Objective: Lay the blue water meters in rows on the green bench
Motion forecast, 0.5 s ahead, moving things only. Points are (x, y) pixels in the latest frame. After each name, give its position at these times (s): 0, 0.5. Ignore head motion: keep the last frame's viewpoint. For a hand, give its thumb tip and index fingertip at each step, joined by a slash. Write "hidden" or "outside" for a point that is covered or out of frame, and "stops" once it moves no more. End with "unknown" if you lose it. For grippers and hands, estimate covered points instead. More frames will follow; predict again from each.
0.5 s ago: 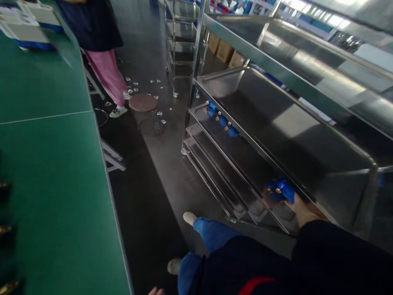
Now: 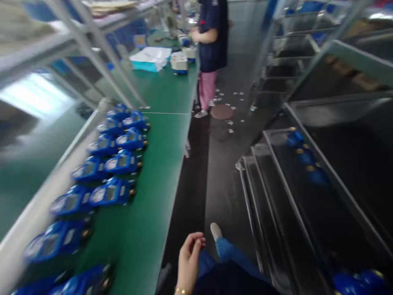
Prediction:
left hand: (202, 239)/(203, 237) (134, 244)/(143, 237)

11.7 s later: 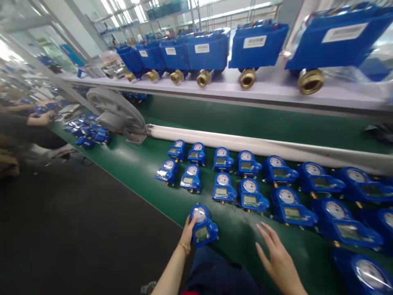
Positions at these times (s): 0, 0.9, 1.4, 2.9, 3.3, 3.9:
blue water meter: (196, 153) (196, 153) (197, 151) (103, 169) (55, 185) (18, 167)
blue water meter: (203, 225) (184, 212) (184, 208) stops
left hand: (196, 215)/(195, 212) (179, 204)/(176, 200) (205, 157)/(192, 146) (91, 184)/(102, 165) (47, 192)/(48, 184) (14, 168)/(9, 168)
right hand: (260, 243)/(258, 226) (237, 214)/(244, 204) (277, 177)/(302, 167) unknown

